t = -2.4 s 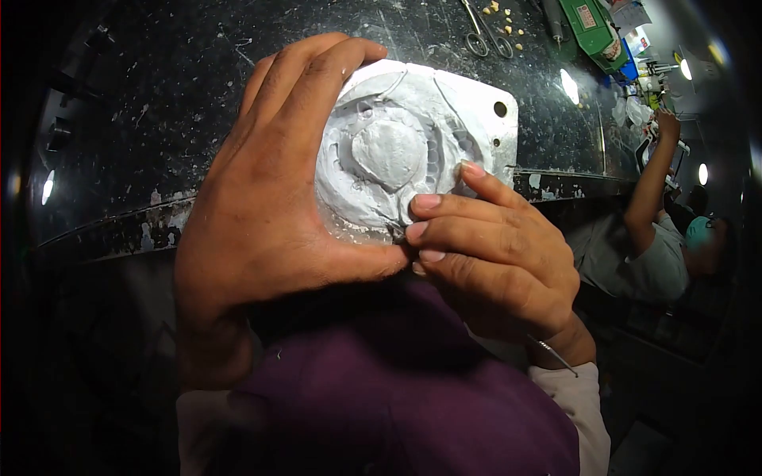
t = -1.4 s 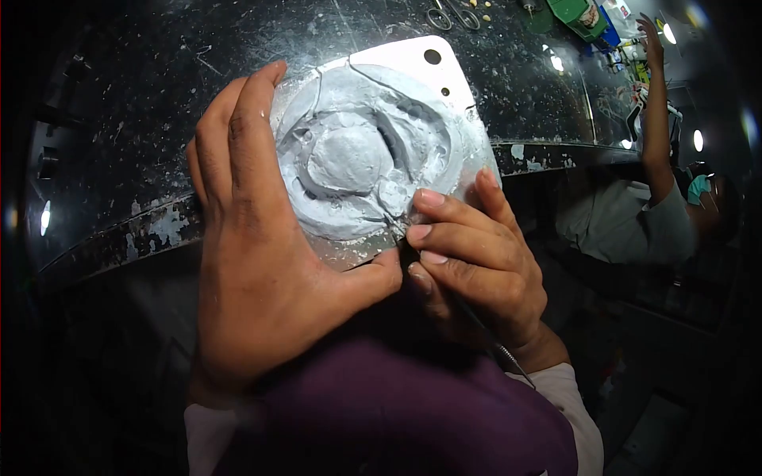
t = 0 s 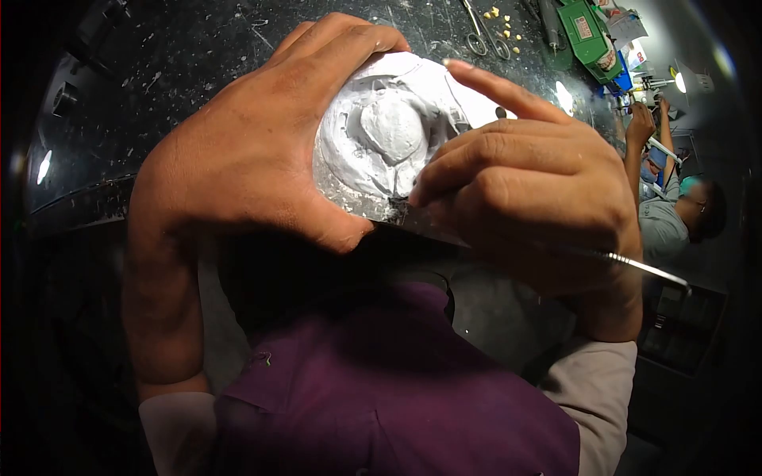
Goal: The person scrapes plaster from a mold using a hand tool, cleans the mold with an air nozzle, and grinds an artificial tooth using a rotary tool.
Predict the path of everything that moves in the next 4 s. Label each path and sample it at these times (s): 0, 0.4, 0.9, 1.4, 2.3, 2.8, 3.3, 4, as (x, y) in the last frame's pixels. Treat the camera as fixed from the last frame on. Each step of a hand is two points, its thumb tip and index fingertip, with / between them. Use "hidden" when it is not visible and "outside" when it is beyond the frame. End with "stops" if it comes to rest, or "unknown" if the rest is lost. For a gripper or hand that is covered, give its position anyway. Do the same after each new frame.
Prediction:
metal flask half with raised plaster mold: (399, 140) (402, 136) (394, 134) (389, 133) (383, 130) (378, 128) (378, 127) (406, 133)
thin metal carving tool: (583, 251) (588, 240) (598, 228) (553, 147) (623, 216) (573, 307) (544, 329) (509, 350)
left hand: (334, 208)/(400, 45) (342, 210)/(408, 45) (328, 212)/(399, 44) (321, 206)/(381, 35) (316, 203)/(380, 32) (316, 203)/(379, 34) (318, 198)/(374, 35) (363, 206)/(372, 40)
right hand: (448, 216)/(463, 221) (448, 209)/(461, 204) (443, 210)/(464, 203) (462, 208)/(476, 191) (444, 212)/(453, 198) (435, 214)/(451, 224) (418, 229)/(428, 237) (427, 245)/(439, 236)

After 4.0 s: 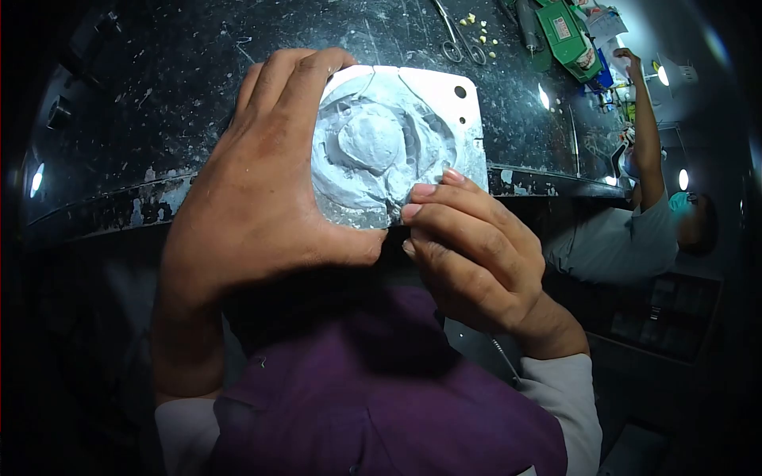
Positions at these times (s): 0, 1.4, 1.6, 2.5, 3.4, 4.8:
metal flask half with raised plaster mold: (385, 145) (374, 131) (370, 136) (371, 135) (393, 128) (289, 282)
thin metal carving tool: (495, 344) (550, 79) (559, 256) (535, 185) hidden hidden
left hand: (349, 216)/(349, 60) (337, 208)/(337, 50) (337, 209)/(337, 49) (341, 225)/(397, 52) (332, 199)/(385, 50) (292, 303)/(251, 274)
right hand: (409, 248)/(420, 238) (461, 35)/(469, 18) (432, 217)/(440, 203) (430, 207)/(435, 191) (572, 142)/(571, 125) (413, 354)/(412, 334)

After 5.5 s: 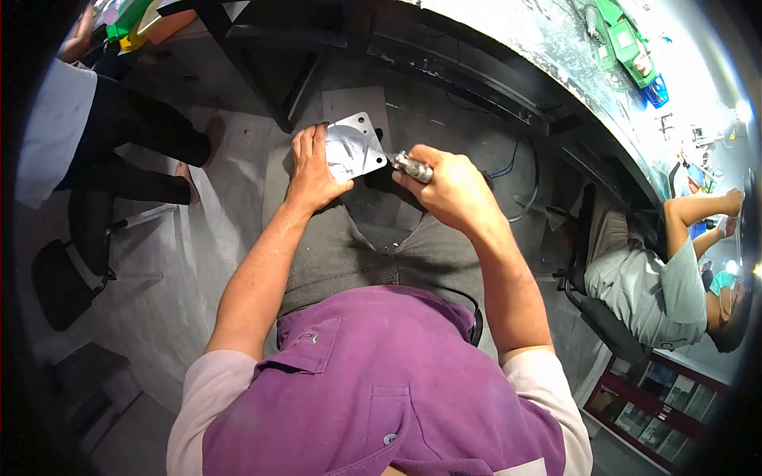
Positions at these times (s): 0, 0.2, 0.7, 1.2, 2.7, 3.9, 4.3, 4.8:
metal flask half with raised plaster mold: (352, 148) (353, 149) (343, 145) (352, 148) (348, 151) (350, 148) (352, 150) (310, 89)
metal air nozzle: (412, 167) (401, 156) (378, 147) (515, 256) (378, 167) (422, 153) (420, 157) (598, 227)
left hand: (344, 175)/(324, 122) (347, 180)/(328, 123) (348, 177)/(326, 118) (352, 178)/(332, 121) (343, 179)/(332, 124) (343, 175)/(327, 122) (344, 174)/(330, 123) (319, 129)/(275, 55)
right hand: (397, 175)/(413, 169) (385, 163)/(401, 160) (368, 167)/(376, 152) (500, 271)/(512, 253) (364, 174)/(376, 167) (401, 176)/(416, 171) (405, 167)/(416, 161) (595, 217)/(587, 204)

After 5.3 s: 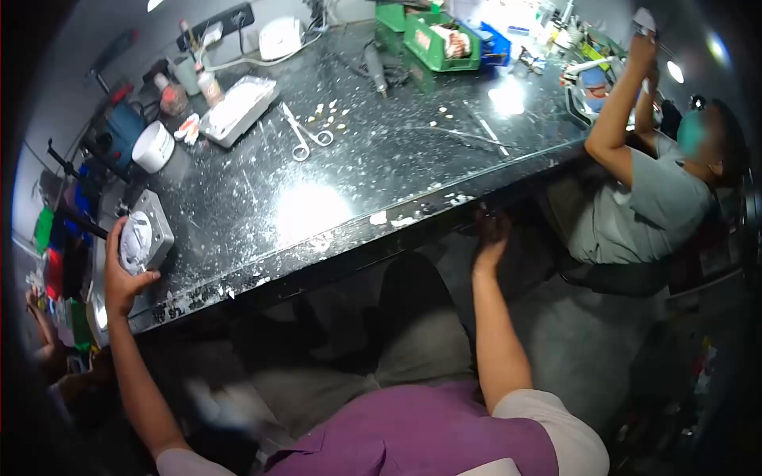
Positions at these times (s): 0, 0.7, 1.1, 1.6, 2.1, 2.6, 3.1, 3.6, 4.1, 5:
thin metal carving tool: (489, 132) (482, 126) (490, 126) (375, 82) (280, 111) (264, 165) (272, 164) hidden hidden hidden
steel scissors: (301, 132) (301, 132) (301, 132) (301, 132) (299, 132) (244, 194) (288, 181) hidden hidden hidden
gray rotary handpiece: (375, 67) (375, 67) (375, 67) (375, 67) (375, 67) (375, 67) (375, 67) (375, 67) (410, 20) outside
left hand: (154, 276)/(125, 216) (130, 245)/(108, 188) (245, 162)/(262, 125) (210, 246)/(201, 205) (185, 261)/(170, 234) (226, 257)/(204, 220) (208, 257)/(197, 230) (189, 251)/(190, 240) (328, 196)/(333, 182) (396, 118)/(397, 109)
right hand: (482, 212)/(487, 206) (487, 137)/(485, 128) (484, 126)/(499, 124) (352, 84)/(363, 93) (260, 130)/(285, 111) (230, 179)/(272, 163) (255, 158)/(268, 141) (345, 33)/(356, 27) outside/(399, 14) outside

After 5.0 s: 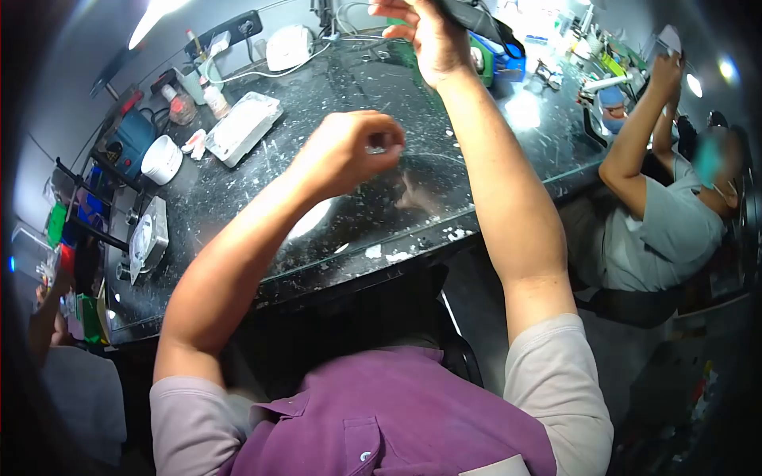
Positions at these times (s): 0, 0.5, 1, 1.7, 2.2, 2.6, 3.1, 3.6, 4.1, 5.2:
gray rotary handpiece: (458, 14) (308, 117) (271, 170) (272, 153) (278, 133) (291, 44) (272, 136) (258, 172) stops
small artificial tooth: hidden (228, 147) (230, 157) (232, 158) (227, 155) (215, 145) (204, 150) (212, 158) stops
left hand: (395, 149)/(397, 139) (215, 152)/(227, 141) (213, 161)/(227, 148) (223, 164)/(229, 149) (217, 160)/(220, 152) (206, 151)/(213, 139) (193, 158)/(199, 144) (203, 170)/(196, 159) (206, 169)/(201, 157) (207, 177)/(205, 157)
right hand: outside (252, 115)/(256, 80) (242, 180)/(228, 140) (235, 173)/(241, 131) (241, 147)/(243, 113) (258, 47)/(268, 42) (228, 147)/(228, 113) (231, 182)/(216, 142) stops

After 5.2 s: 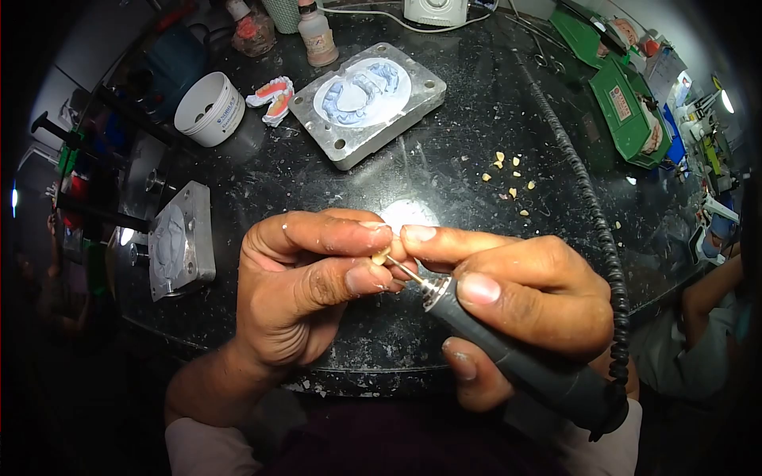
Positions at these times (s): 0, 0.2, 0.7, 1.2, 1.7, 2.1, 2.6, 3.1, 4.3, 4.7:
gray rotary handpiece: (522, 355) (523, 355) (529, 356) (537, 346) (545, 333) (548, 327) (560, 324) stops
small artificial tooth: (381, 256) (381, 260) (381, 264) (384, 265) (386, 266) (387, 266) (392, 267) (388, 268) (385, 278) (384, 276)
left hand: (356, 283)/(356, 236) (358, 286)/(358, 239) (362, 292)/(359, 248) (366, 286)/(363, 242) (364, 291)/(373, 245) (366, 289)/(375, 244) (376, 283)/(378, 223) (373, 295)/(356, 240) (369, 303)/(358, 257) (369, 303)/(358, 257)
right hand: (440, 331)/(456, 277) (444, 336)/(459, 278) (441, 326)/(463, 274) (445, 324)/(468, 269) (449, 328)/(485, 269) (460, 320)/(490, 260) (472, 332)/(501, 259) (471, 336)/(500, 261) (456, 332)/(492, 259) (457, 329)/(488, 261)

